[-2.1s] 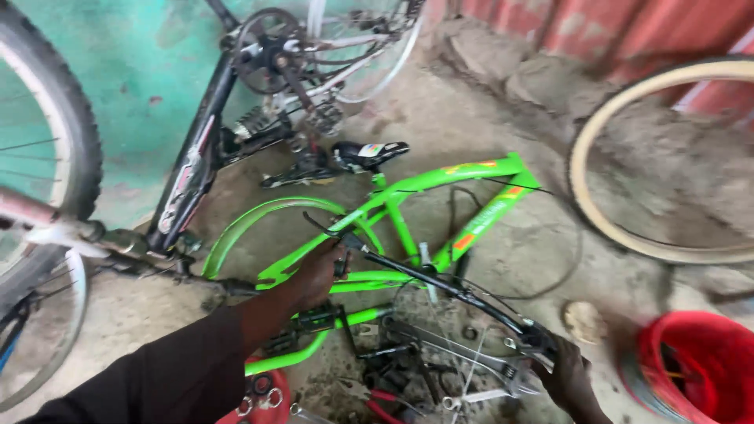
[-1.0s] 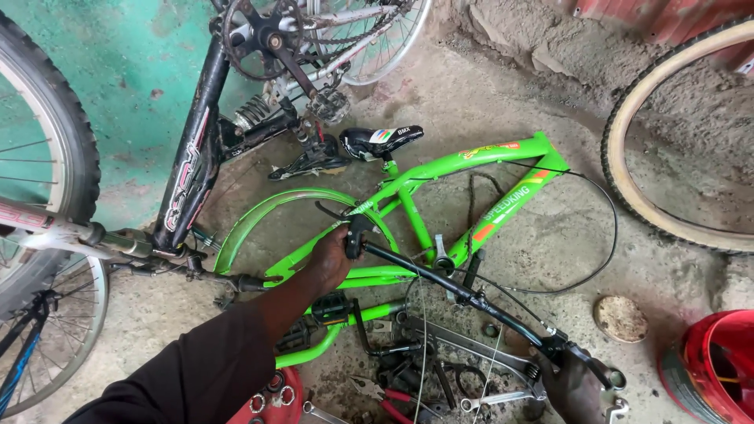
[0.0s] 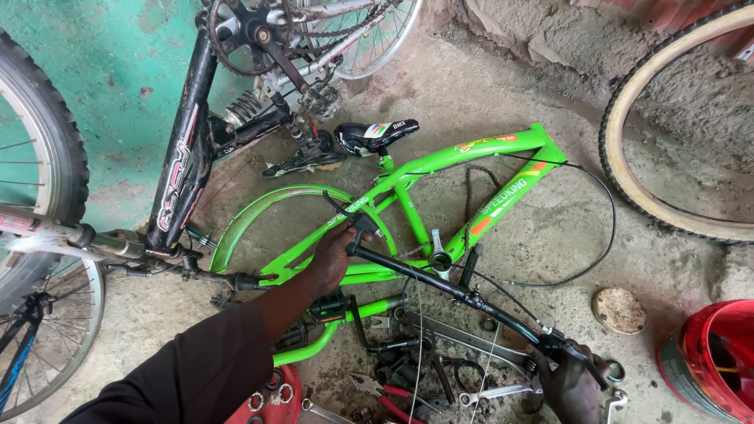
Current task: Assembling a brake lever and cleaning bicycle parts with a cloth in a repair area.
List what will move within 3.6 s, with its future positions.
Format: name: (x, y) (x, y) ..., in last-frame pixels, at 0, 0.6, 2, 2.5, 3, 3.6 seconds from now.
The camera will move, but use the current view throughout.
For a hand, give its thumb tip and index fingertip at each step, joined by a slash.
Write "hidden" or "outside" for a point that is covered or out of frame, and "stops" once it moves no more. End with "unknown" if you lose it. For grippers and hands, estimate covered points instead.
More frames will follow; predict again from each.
black handlebar with stem: (468, 298) (470, 305) (480, 328) (497, 323) (482, 341) (493, 304)
black brake lever with cable: (359, 223) (364, 215) (391, 207) (396, 220) (393, 231) (419, 190)
left hand: (352, 232)/(364, 227) (354, 224)/(365, 218) (387, 199)/(409, 216) (395, 205)/(411, 226) (396, 219)/(406, 238) (399, 189)/(413, 201)
right hand: (532, 356)/(549, 345) (527, 368)/(537, 369) unknown

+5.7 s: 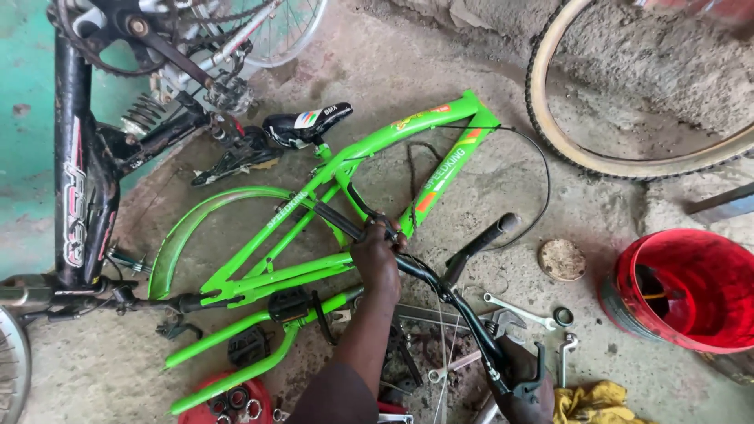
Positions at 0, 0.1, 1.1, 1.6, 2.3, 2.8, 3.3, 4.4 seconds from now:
black handlebar with stem: (443, 289) (443, 292) (443, 295) (462, 282) (462, 282) (452, 276) (299, 404) (299, 404)
black brake lever with cable: (382, 224) (383, 227) (384, 242) (405, 232) (413, 230) (405, 229) (363, 246) (363, 246)
left hand: (379, 224)/(386, 217) (383, 229)/(386, 215) (378, 251)/(383, 230) (398, 236)/(404, 228) (405, 239)/(410, 225) (398, 232)/(397, 236) (359, 250)/(361, 254) outside

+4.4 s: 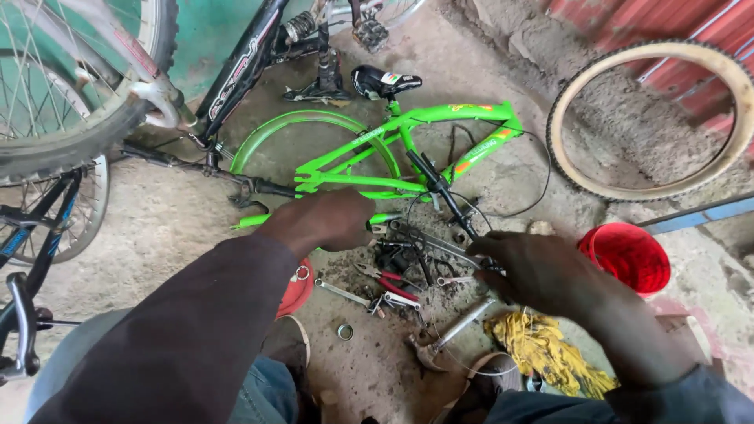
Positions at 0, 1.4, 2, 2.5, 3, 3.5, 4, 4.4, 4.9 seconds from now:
black rubber handlebar grip: hidden (362, 196) (374, 178) (412, 231) hidden hidden hidden hidden hidden
left hand: (370, 236)/(361, 222) (343, 224)/(348, 191) (364, 187)/(371, 162) (363, 204)/(368, 173) (357, 225)/(354, 222) (359, 227)/(347, 233) (370, 256)/(359, 264) (390, 293)/(386, 295) (394, 295)/(383, 288)
right hand: (486, 274)/(476, 252) (374, 210)/(385, 199) (387, 198)/(397, 182) (410, 233)/(414, 238) (543, 226)/(544, 208) (455, 254)/(449, 256) (421, 264)/(422, 267) (413, 267)/(423, 267) (411, 273)/(419, 272)

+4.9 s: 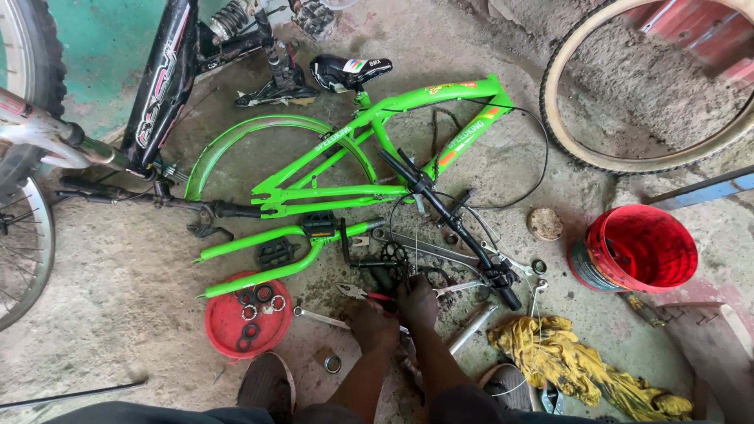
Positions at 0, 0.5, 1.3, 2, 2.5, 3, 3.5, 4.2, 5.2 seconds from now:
stained yellow cloth: (571, 365) (571, 365) (571, 365) (571, 365) (571, 365) (571, 365) (594, 349) (333, 336) (603, 223)
black crank with chainring and pedal: (368, 261) (368, 261) (344, 299) (336, 289) (340, 292) (346, 285) stops
left hand: (387, 315)/(374, 308) (319, 297)/(320, 302) (294, 293)/(310, 294) (335, 324)/(338, 328) (359, 345)/(352, 337) (306, 337)/(314, 336) (322, 335)/(315, 340) (351, 284)/(344, 278) (320, 332)/(334, 339)
right hand: (403, 288)/(412, 285) (404, 289)/(411, 288) (358, 333)/(365, 319) (337, 350)/(336, 334) (357, 342)/(356, 320) (453, 330)/(470, 328) (520, 286)/(537, 287) (309, 272)/(328, 239) (678, 205)/(693, 199)

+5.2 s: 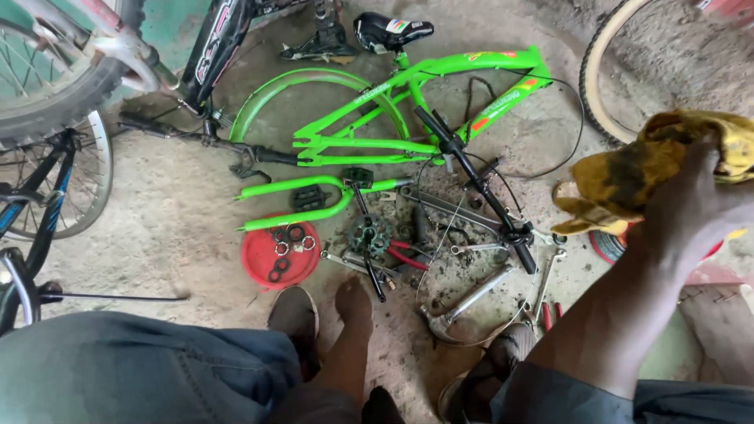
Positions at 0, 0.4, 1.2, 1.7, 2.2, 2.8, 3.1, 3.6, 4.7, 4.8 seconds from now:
stained yellow cloth: (642, 171) (637, 294) (581, 286) (581, 286) (581, 286) (581, 286) (581, 286) (581, 286) (646, 70) (537, 101)
black crank with chainring and pedal: (370, 238) (369, 237) (351, 229) stops
small metal bearing ring: hidden hidden hidden hidden hidden (432, 192) (435, 185) (400, 222) outside outside
left hand: (351, 277)/(362, 286) (369, 257)/(371, 262) (324, 262)/(340, 267) (340, 265)/(338, 260) (362, 231)/(368, 221) (418, 194)/(422, 187) (421, 186)/(426, 176) (400, 222)/(402, 223) outside (466, 4)/outside
right hand: (717, 154)/(733, 152) (738, 233)/(735, 235) (444, 251)/(446, 251) (413, 238)/(416, 239) (419, 219)/(414, 224) (442, 196)/(439, 196) (445, 192)/(446, 189) (450, 216)/(447, 220) outside outside/(567, 6)

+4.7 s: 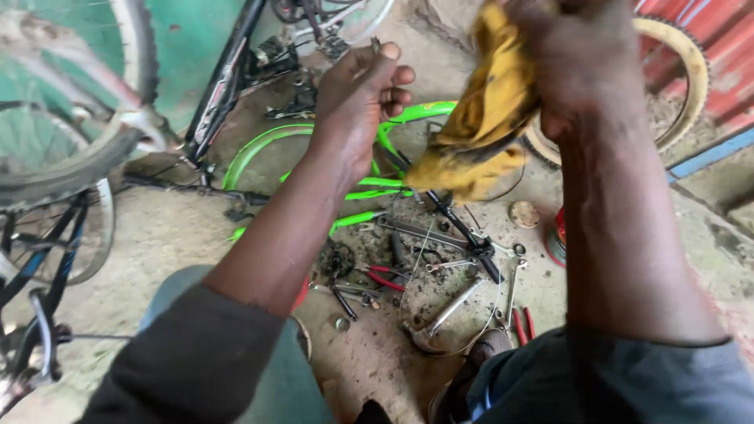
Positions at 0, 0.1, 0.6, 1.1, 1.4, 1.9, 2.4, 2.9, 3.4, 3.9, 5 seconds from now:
stained yellow cloth: (485, 112) (432, 135) (371, 180) (337, 173) (369, 197) (380, 193) (408, 162) (415, 153) (420, 137) (439, 128) (428, 147)
small metal bearing ring: (376, 47) (358, 56) hidden hidden hidden hidden hidden (399, 84) (370, 75) (384, 82) (444, 77)
left hand: (392, 55)/(392, 64) (386, 78)/(380, 62) (353, 110)/(354, 120) (342, 82)/(343, 95) (329, 81)/(335, 102) (360, 96)/(370, 113) (395, 111)/(396, 118) (393, 89)/(405, 83) (360, 77)/(383, 66) (380, 93)/(387, 79) (413, 119)/(423, 106)
right hand: (519, 10)/(515, 7) (449, 63)/(446, 76) (374, 166)/(384, 167) (372, 164)/(379, 165) (396, 126)/(375, 122) (439, 113)/(420, 118) (419, 84)/(403, 104) (417, 87)/(402, 123) (426, 95)/(422, 108) (407, 109)/(412, 102) (454, 88)/(442, 98)

